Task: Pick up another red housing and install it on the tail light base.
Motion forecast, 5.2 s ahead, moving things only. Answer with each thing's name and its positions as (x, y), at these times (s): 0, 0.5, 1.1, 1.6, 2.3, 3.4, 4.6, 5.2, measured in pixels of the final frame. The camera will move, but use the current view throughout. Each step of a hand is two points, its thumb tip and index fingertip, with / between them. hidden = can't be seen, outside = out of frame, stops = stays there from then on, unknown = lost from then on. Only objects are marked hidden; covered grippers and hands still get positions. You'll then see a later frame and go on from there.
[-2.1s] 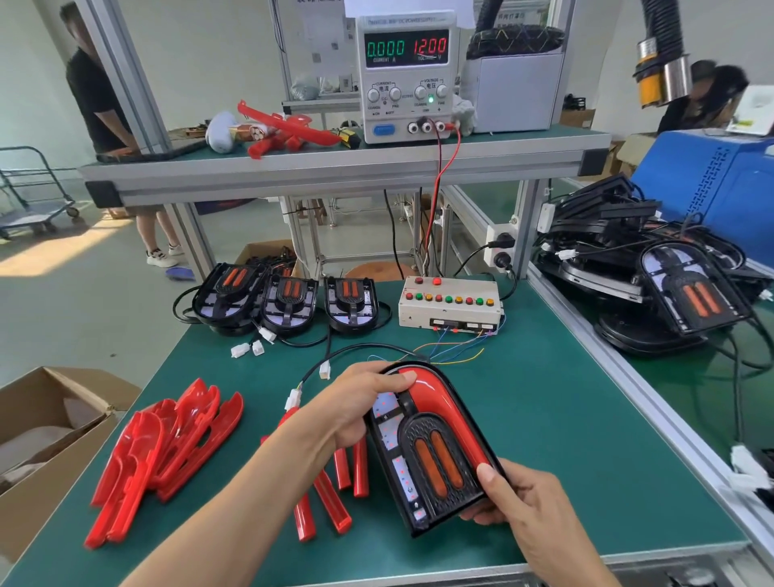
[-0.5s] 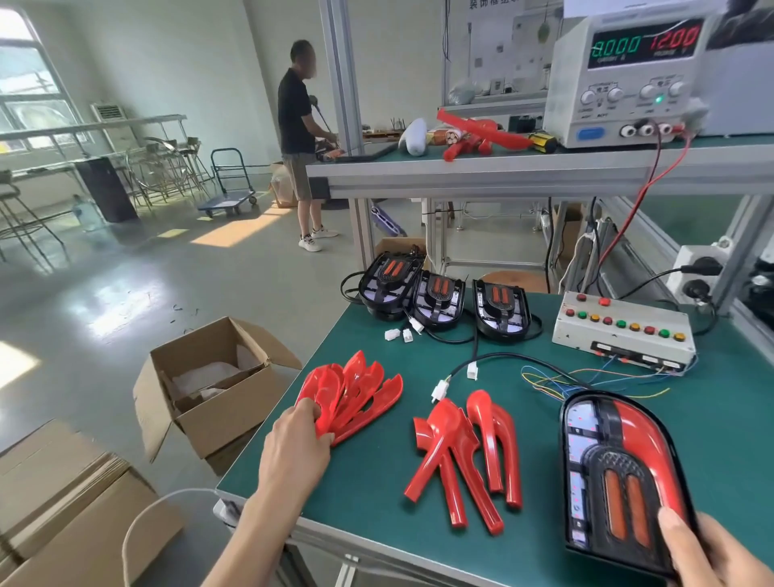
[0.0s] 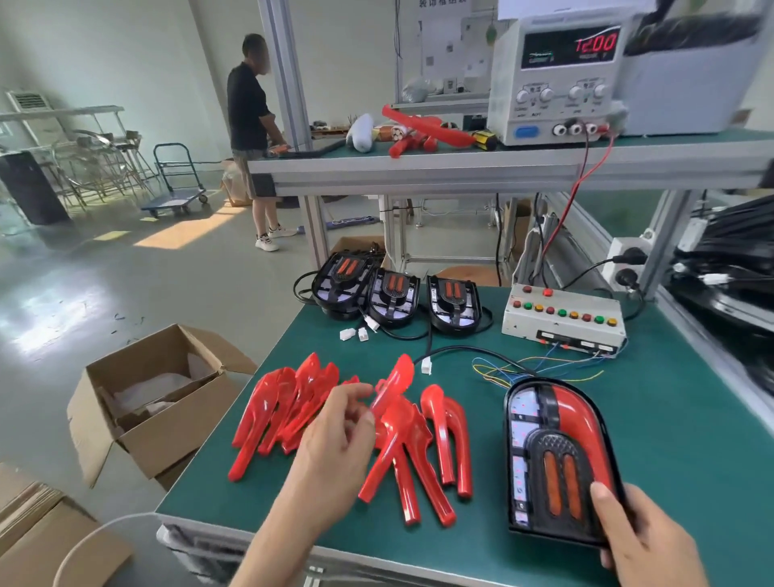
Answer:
black tail light assembly with cable: (561, 461) (561, 461) (562, 460) (563, 459) (571, 460) (563, 432) (584, 426) (578, 427)
curved red housing: (385, 399) (498, 417) (532, 437) (533, 451) (538, 449) (537, 434) (549, 427) (540, 428)
left hand: (367, 411)/(377, 395) (496, 421)/(497, 430) (538, 447)/(512, 462) (554, 458)/(503, 476) (551, 437)/(534, 442) (567, 436)/(538, 428) (571, 436)/(547, 423) (516, 381)/(540, 399)
right hand: (591, 488)/(588, 512) (595, 491)/(597, 521) (592, 492)/(588, 514) (611, 494)/(593, 507) (618, 489)/(598, 494) (542, 506)/(554, 493) (578, 477)/(563, 483) (564, 484)/(559, 487)

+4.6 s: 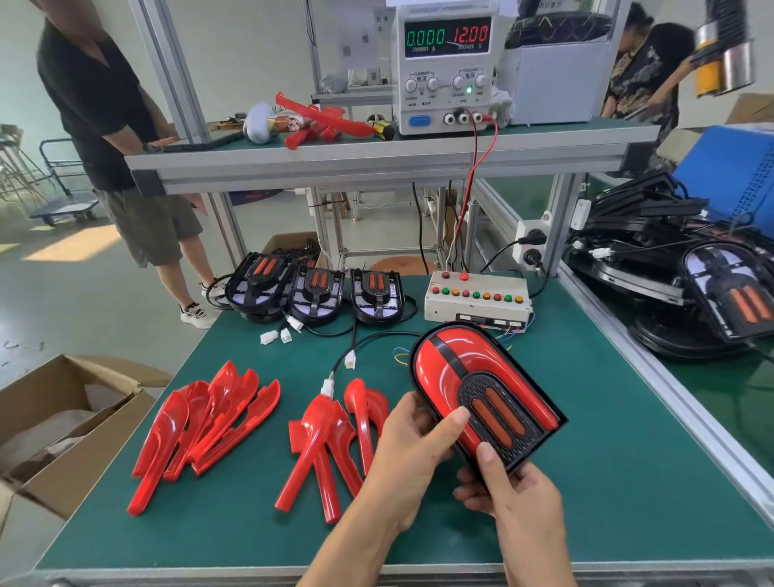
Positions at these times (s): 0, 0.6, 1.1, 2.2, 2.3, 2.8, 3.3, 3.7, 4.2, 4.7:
black tail light assembly with cable: (484, 401) (478, 403) (475, 400) (479, 402) (478, 403) (475, 404) (475, 404) (475, 405) (475, 402) (481, 424)
curved red housing: (450, 407) (442, 409) (439, 407) (443, 409) (442, 409) (437, 410) (436, 410) (437, 411) (439, 409) (449, 424)
left hand: (469, 413)/(453, 403) (419, 366)/(446, 380) (410, 365)/(447, 376) (425, 368)/(446, 375) (422, 368)/(444, 373) (419, 364)/(442, 372) (419, 358)/(445, 368) (431, 364)/(441, 371) (444, 358)/(446, 365) (469, 379)/(465, 367)
right hand: (478, 450)/(472, 456) (468, 459)/(468, 461) (471, 456)/(468, 462) (474, 459)/(471, 462) (471, 460)/(470, 463) (467, 461)/(468, 462) (466, 460)/(468, 462) (464, 462)/(467, 459) (469, 454)/(463, 458) (484, 363)/(484, 348)

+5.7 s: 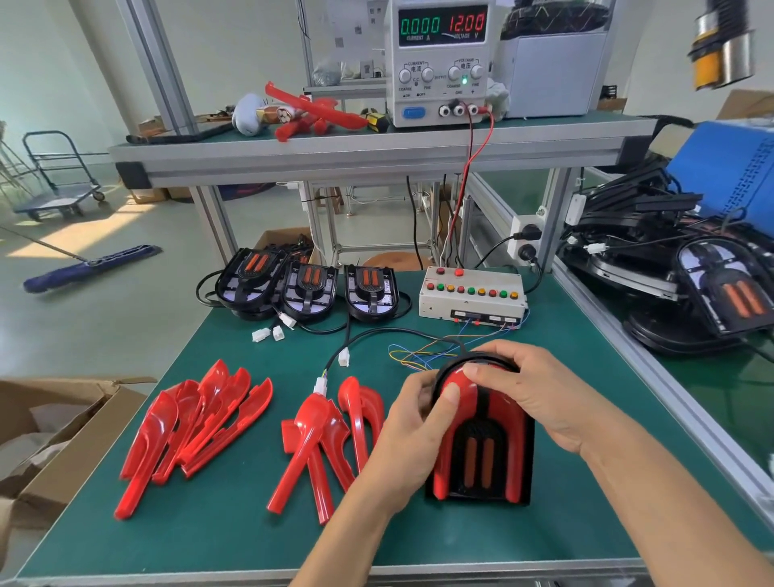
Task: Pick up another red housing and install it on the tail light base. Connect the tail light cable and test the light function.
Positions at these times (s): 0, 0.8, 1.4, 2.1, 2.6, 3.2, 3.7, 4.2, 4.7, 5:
black tail light assembly with cable: (480, 430) (483, 430) (497, 426) (514, 423) (555, 441) (573, 447) (566, 446) (581, 458) stops
curved red housing: (447, 428) (451, 427) (463, 419) (481, 408) (522, 417) (539, 417) (531, 420) (549, 424) stops
white test connector with colored wires: hidden hidden hidden (454, 389) (454, 389) (454, 389) (454, 389) (454, 389) (461, 359) (461, 341)
left hand: (458, 388)/(454, 374) (455, 402)/(459, 398) (463, 412)/(470, 411) (475, 440)/(473, 439) (457, 409)/(463, 437) (340, 377)/(323, 382) (406, 322)/(402, 330) (432, 354)/(440, 347) (465, 355)/(466, 353) (457, 340)/(458, 338)
right hand: (462, 369)/(459, 361) (461, 368)/(463, 352) (466, 363)/(475, 353) (487, 354)/(498, 352) (540, 367)/(539, 373) (558, 381)/(570, 405) (542, 379)/(577, 376) (488, 350)/(492, 357) (490, 347)/(504, 369) (485, 339)/(489, 353)

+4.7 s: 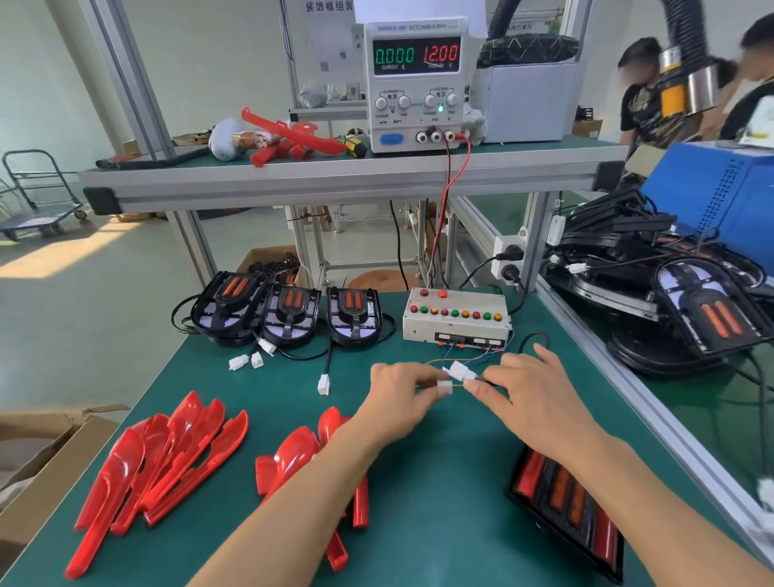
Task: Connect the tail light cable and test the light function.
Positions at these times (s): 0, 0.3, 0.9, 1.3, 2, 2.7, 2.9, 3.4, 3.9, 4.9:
black tail light assembly with cable: (568, 502) (568, 502) (568, 502) (568, 502) (568, 502) (568, 502) (568, 502) (541, 464) (548, 465) (540, 453)
curved red housing: (531, 474) (531, 474) (531, 474) (531, 474) (531, 474) (531, 474) (531, 474) (520, 435) (526, 432) (525, 414)
white test connector with colored wires: (444, 387) (443, 370) (444, 380) (445, 390) (449, 393) (445, 390) (437, 395) (450, 435) (444, 408) (444, 408)
left hand: (448, 383)/(449, 380) (440, 368)/(440, 366) (434, 385)/(449, 371) (438, 392)/(438, 381) (451, 389)/(435, 390) (444, 392)/(428, 391) (432, 400)/(421, 392) (437, 453)/(432, 444) (449, 370)/(443, 374) (404, 334)/(416, 308)
right hand: (472, 377)/(488, 398) (467, 367)/(472, 381) (467, 372)/(481, 395) (463, 379)/(483, 402) (466, 380)/(475, 404) (468, 375)/(461, 356) (619, 378)/(617, 389) (559, 475)/(567, 514) (564, 474)/(584, 480) (589, 480)/(581, 451)

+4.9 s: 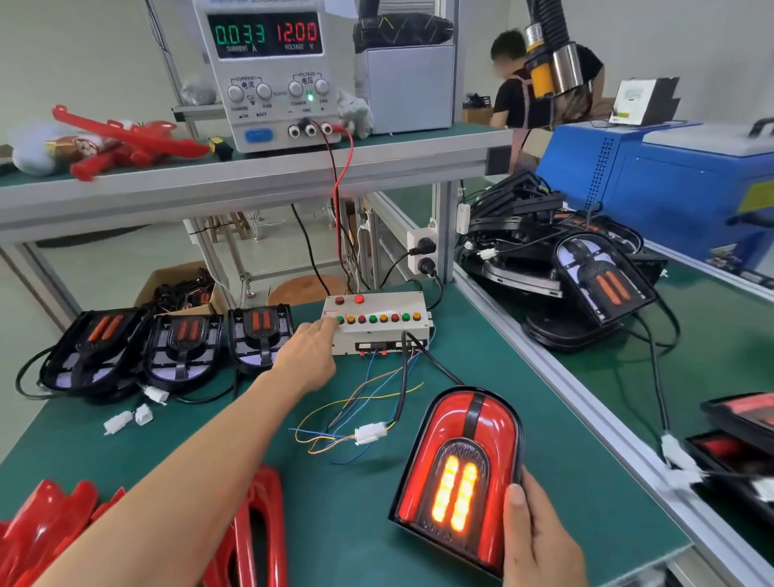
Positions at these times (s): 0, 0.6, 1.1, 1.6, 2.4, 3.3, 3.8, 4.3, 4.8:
black tail light assembly with cable: (460, 477) (459, 478) (459, 476) (458, 477) (459, 479) (459, 479) (463, 477) (470, 479) (478, 510)
curved red housing: (426, 458) (425, 460) (424, 460) (423, 460) (427, 462) (426, 462) (429, 457) (438, 453) (435, 483)
white test connector with colored wires: (363, 434) (363, 434) (363, 434) (363, 434) (363, 434) (363, 434) (372, 433) (367, 421) (379, 437)
left hand: (318, 353)/(330, 320) (325, 351)/(336, 313) (332, 351)/(348, 314) (331, 349)/(349, 314) (383, 344)/(402, 309) (379, 349)/(404, 308) (375, 425)/(370, 411) (373, 423)/(372, 414) (367, 439)/(376, 433)
right hand: (514, 489)/(505, 455) (510, 495)/(503, 457) (512, 497)/(502, 454) (512, 495)/(502, 452) (523, 484)/(503, 454) (523, 481)/(505, 453) (513, 477)/(508, 459) (495, 458)/(535, 420) (392, 438)/(408, 439)

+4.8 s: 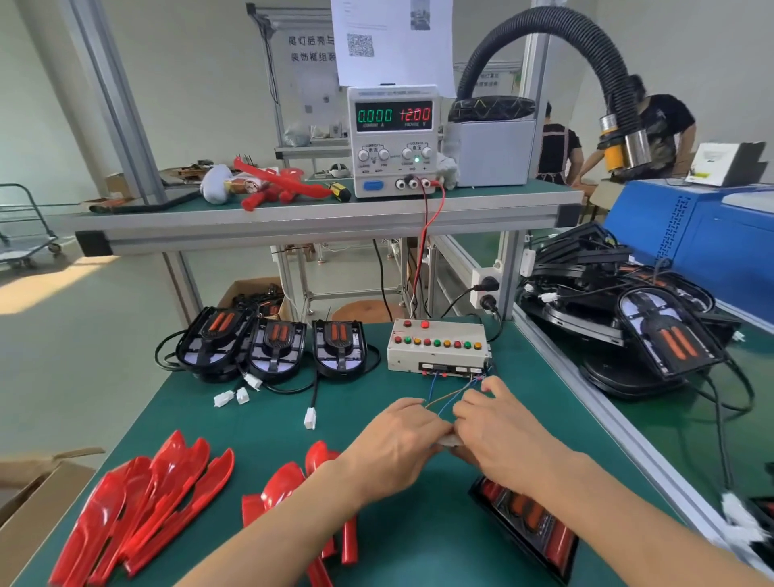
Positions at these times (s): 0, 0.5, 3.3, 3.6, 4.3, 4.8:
black tail light assembly with cable: (528, 520) (528, 520) (607, 519) (628, 477) (705, 548) outside
curved red housing: (491, 489) (491, 489) (573, 455) (578, 426) (637, 489) (690, 546)
white test connector with colored wires: (444, 441) hidden (461, 471) stops
left hand: (434, 440)/(442, 436) (429, 438)/(456, 429) (462, 513)/(491, 569) (483, 498)/(489, 496) unknown
right hand: (455, 444)/(469, 447) (456, 453)/(476, 455) (663, 556)/(595, 583) (678, 532)/(633, 514) unknown

